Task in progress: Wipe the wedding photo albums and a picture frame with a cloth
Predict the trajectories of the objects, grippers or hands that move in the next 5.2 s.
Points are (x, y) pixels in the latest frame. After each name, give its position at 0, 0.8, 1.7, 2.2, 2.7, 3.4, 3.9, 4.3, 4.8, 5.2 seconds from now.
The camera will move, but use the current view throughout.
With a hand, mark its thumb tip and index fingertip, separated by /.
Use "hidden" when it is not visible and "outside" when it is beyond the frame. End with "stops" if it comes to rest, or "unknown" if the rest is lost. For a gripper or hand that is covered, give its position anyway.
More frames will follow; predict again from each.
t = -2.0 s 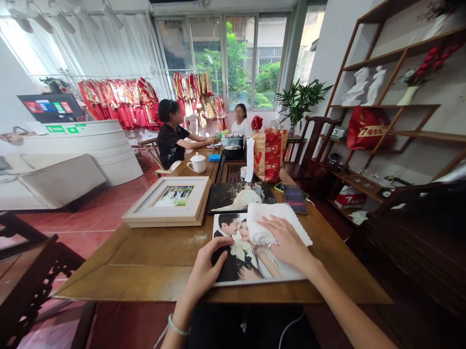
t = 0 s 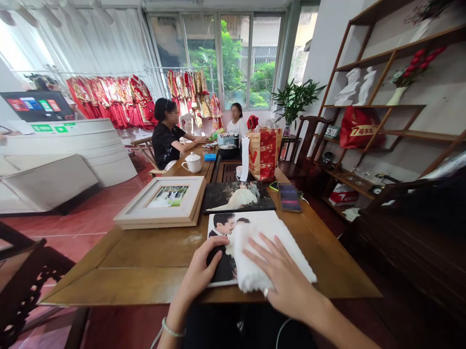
white cloth: (269, 254) (265, 222) (245, 291) (252, 223) (245, 213) (272, 241) (275, 228) (290, 260) (266, 214) (280, 263)
left hand: (222, 251)/(230, 244) (222, 250)/(230, 244) (201, 241)/(210, 224) (224, 257)/(228, 243) stops
right hand: (274, 291)/(242, 252) (263, 245)/(244, 223) (231, 345)/(210, 297) (243, 238)/(236, 221) (243, 229)/(231, 213) (277, 265)/(250, 243) (279, 254)/(253, 228) (302, 294)/(263, 257) (262, 234)/(247, 215) (298, 303)/(255, 267)

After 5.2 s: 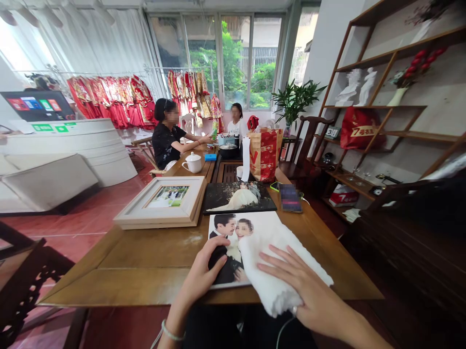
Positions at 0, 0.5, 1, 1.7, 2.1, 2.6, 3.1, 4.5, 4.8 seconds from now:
white cloth: (281, 265) (271, 215) (288, 275) (268, 221) (270, 272) (245, 266) (276, 260) (285, 251) (268, 210)
left hand: (225, 256)/(231, 245) (225, 255)/(230, 245) (225, 256)/(231, 246) (225, 256)/(230, 246) (226, 256)/(231, 246) (208, 243)/(216, 226) (227, 257)/(228, 236) (226, 258)/(230, 240) (226, 258)/(231, 241)
right hand: (300, 305)/(256, 269) (267, 231)/(255, 213) (299, 318)/(259, 270) (264, 244)/(247, 221) (279, 313)/(242, 268) (228, 305)/(220, 258) (273, 295)/(247, 257) (298, 285)/(260, 252) (266, 227)/(252, 210)

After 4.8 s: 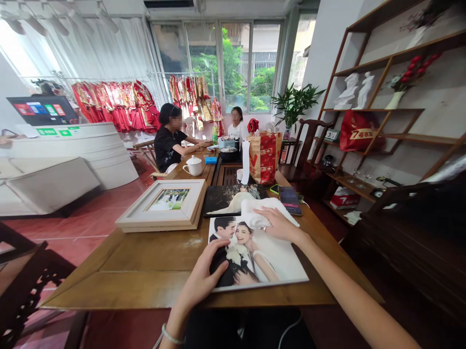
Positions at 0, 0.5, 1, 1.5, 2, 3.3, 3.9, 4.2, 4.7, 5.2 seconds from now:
white cloth: (268, 213) (286, 267) (269, 222) (279, 255) (270, 229) (282, 262) (243, 291) (273, 274) (233, 223) (258, 214)
left hand: (227, 261)/(231, 245) (226, 261)/(231, 245) (226, 260)/(232, 246) (227, 260)/(232, 246) (227, 260)/(231, 245) (227, 260)/(230, 244) (203, 246)/(219, 231) (229, 263)/(229, 242) (230, 269)/(231, 246) (231, 267)/(233, 246)
right hand: (266, 231)/(252, 213) (294, 297)/(260, 263) (272, 243)/(252, 221) (289, 285)/(256, 250) (270, 254)/(251, 228) (295, 300)/(260, 262) (229, 324)/(215, 285) (280, 308)/(249, 270) (232, 239)/(220, 223) (256, 231)/(242, 215)

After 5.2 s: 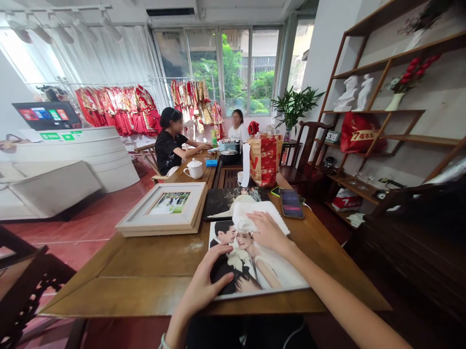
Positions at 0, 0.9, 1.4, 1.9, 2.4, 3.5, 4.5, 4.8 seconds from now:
white cloth: (259, 217) (272, 225) (292, 282) (277, 229) (294, 282) (286, 292) (284, 277) (278, 260)
left hand: (231, 273)/(233, 250) (231, 273)/(233, 251) (232, 273)/(234, 251) (231, 273)/(233, 251) (230, 273)/(234, 251) (230, 272)/(233, 251) (226, 266)/(232, 250) (220, 258)/(229, 245)
right hand: (256, 235)/(243, 219) (272, 245)/(255, 226) (305, 331)/(263, 280) (280, 251)/(260, 229) (307, 328)/(264, 281) (310, 338)/(258, 291) (307, 318)/(261, 278) (277, 291)/(252, 253)

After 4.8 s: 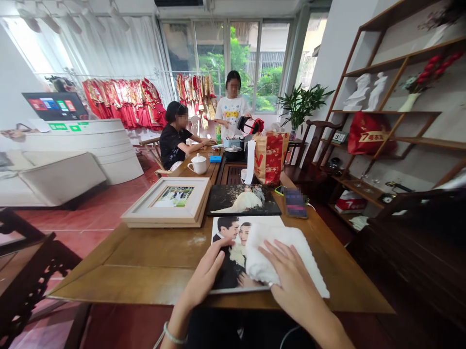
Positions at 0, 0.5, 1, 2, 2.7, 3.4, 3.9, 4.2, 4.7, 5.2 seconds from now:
white cloth: (282, 257) (261, 294) (278, 229) (281, 265) (272, 226) (250, 234) (286, 265) (274, 226) (281, 267) (271, 235)
left hand: (225, 252)/(233, 240) (226, 251)/(230, 234) (234, 264)/(237, 243) (234, 263)/(238, 246) (233, 262)/(236, 242) (221, 253)/(224, 231) (226, 257)/(234, 239) (227, 257)/(233, 238) (227, 257)/(231, 235) (226, 257)/(230, 234)
right hand: (281, 288)/(257, 250) (259, 325)/(230, 295) (273, 244)/(259, 224) (294, 301)/(258, 266) (268, 249)/(248, 224) (245, 257)/(228, 229) (302, 302)/(257, 262) (271, 247)/(251, 223) (299, 304)/(256, 264) (274, 266)/(249, 235)

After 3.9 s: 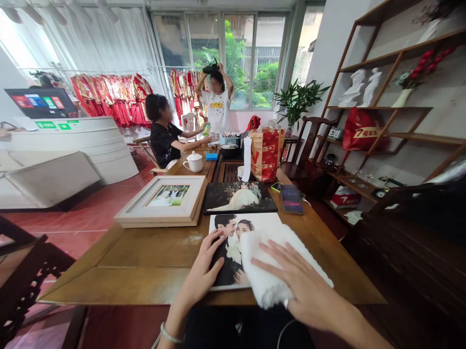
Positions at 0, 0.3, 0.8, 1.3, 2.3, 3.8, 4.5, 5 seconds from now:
white cloth: (281, 262) (269, 222) (276, 263) (267, 232) (286, 247) (267, 228) (272, 271) (258, 235)
right hand: (297, 298)/(253, 259) (267, 244)/(247, 221) (294, 300)/(251, 262) (270, 263)/(245, 233) (288, 276)/(256, 242) (267, 254)/(244, 226) (275, 309)/(241, 264) (256, 261)/(234, 231)

